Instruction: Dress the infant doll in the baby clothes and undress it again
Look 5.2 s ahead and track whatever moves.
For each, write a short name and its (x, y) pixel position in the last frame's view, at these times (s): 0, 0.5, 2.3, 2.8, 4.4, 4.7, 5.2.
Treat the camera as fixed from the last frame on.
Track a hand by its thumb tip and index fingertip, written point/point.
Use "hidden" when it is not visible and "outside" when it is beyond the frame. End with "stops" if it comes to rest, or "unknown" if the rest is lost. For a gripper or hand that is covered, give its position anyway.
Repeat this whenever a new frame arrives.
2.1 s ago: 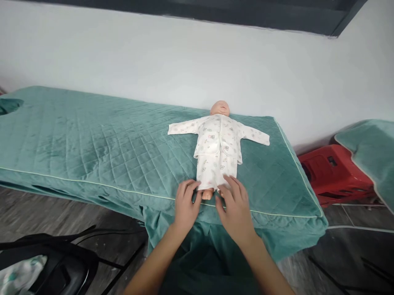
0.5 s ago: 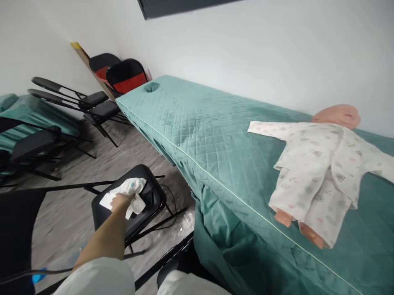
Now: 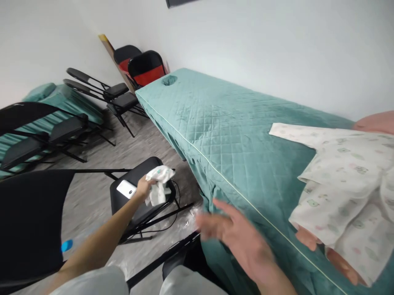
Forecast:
white baby garment with teal prints: (159, 183) (198, 223) (195, 219) (196, 219) (189, 219) stops
left hand: (155, 182)/(154, 178) (189, 180)/(190, 182) (137, 194)/(139, 194) (136, 194)/(139, 193) (127, 196)/(140, 190) (128, 197)/(140, 190) (139, 192)/(141, 191)
right hand: (221, 241)/(219, 213) (205, 213)/(209, 201) (206, 218)/(205, 205) stops

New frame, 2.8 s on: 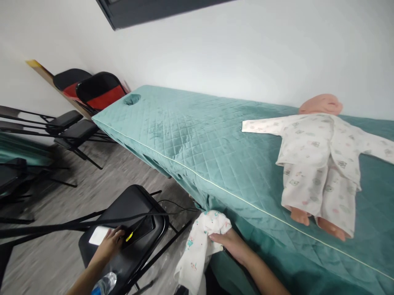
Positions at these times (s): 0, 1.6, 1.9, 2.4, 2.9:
left hand: (121, 237)/(125, 235) (109, 246)/(125, 230) (110, 246)/(125, 231) (123, 234)/(126, 232) unknown

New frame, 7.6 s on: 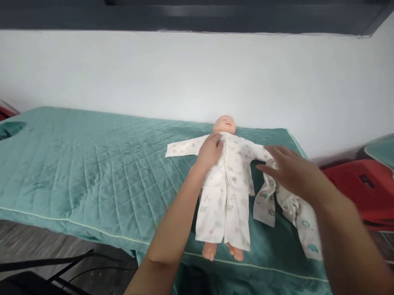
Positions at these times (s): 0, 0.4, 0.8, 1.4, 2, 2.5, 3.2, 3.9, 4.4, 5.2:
left hand: (221, 141)/(225, 138) (223, 139)/(228, 136) (223, 139)/(230, 135) (226, 146)/(229, 147) (226, 150)/(227, 149) (226, 151)/(228, 156) (226, 167)/(227, 165) (226, 166)/(225, 167) (223, 166)/(224, 167) (227, 166)/(227, 162)
right hand: (256, 164)/(262, 151) (227, 143)/(228, 137) (227, 143)/(224, 139) (232, 156)/(229, 149) (229, 158)/(229, 149) (230, 158)/(231, 159) (226, 167)/(229, 164) stops

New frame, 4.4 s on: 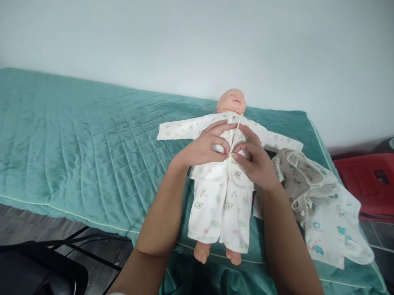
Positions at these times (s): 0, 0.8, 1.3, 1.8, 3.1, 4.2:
white patterned baby jacket: (227, 148) (226, 148) (237, 142) (254, 140) (261, 159) (192, 153)
left hand: (226, 157)/(228, 159) (232, 158)/(232, 152) (214, 121)/(211, 126) (198, 126)/(196, 118) (190, 126)/(198, 120) (187, 127)/(189, 122)
right hand: (233, 155)/(234, 155) (231, 155)/(232, 156) (263, 138)/(261, 141) (256, 141)/(258, 140) (266, 133)/(256, 125) (193, 130)/(193, 125)

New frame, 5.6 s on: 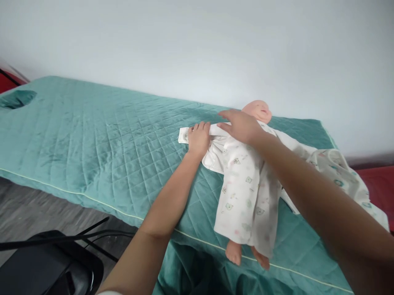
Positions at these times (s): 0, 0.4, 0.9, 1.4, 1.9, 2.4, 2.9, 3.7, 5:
infant doll: (252, 164) (247, 164) (253, 163) (242, 161) (236, 160) (236, 159) (232, 158) (237, 163) (241, 160)
white patterned baby jacket: (213, 156) (211, 155) (277, 163) (276, 166) (274, 164) (272, 162) (271, 160) (273, 164) (288, 164)
white patterned baby pants: (248, 193) (248, 193) (248, 193) (248, 193) (248, 193) (248, 193) (248, 193) (248, 193) (237, 186)
left hand: (208, 134)/(210, 123) (204, 135)/(205, 124) (251, 130)/(255, 125) (282, 140)/(278, 139) (275, 141)/(273, 140) (276, 133)/(276, 132) (268, 127)/(272, 124) (270, 141)/(271, 139) (230, 137)/(224, 125)
right hand: (220, 124)/(218, 116) (273, 139)/(272, 131) (287, 140)/(284, 137) (285, 141)/(280, 139) (285, 139)/(280, 139) (290, 141)/(287, 140) (291, 141)/(291, 138) (295, 140)/(293, 135) (254, 142)/(254, 128)

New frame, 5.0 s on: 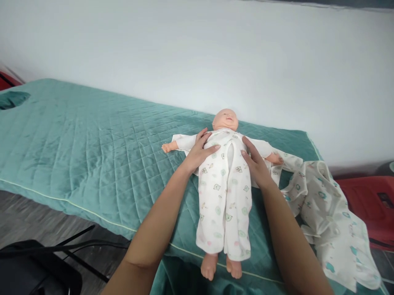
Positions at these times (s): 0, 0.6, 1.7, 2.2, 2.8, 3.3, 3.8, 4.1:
white patterned baby pants: (225, 195) (225, 196) (228, 205) (233, 212) (230, 215) (231, 221) (234, 226) (235, 228)
left hand: (219, 146)/(215, 134) (220, 148)/(217, 140) (214, 157)/(219, 157) (210, 156)/(211, 155) (203, 170)/(201, 171) (203, 172)/(206, 169) (202, 172)/(205, 168) (203, 169)/(204, 170)
right hand: (242, 152)/(242, 138) (240, 152)/(242, 138) (228, 166)/(235, 148) (234, 164)/(236, 167) (234, 165)/(235, 166) (238, 167)/(237, 168) (237, 178)/(241, 179) (239, 177)/(247, 179)

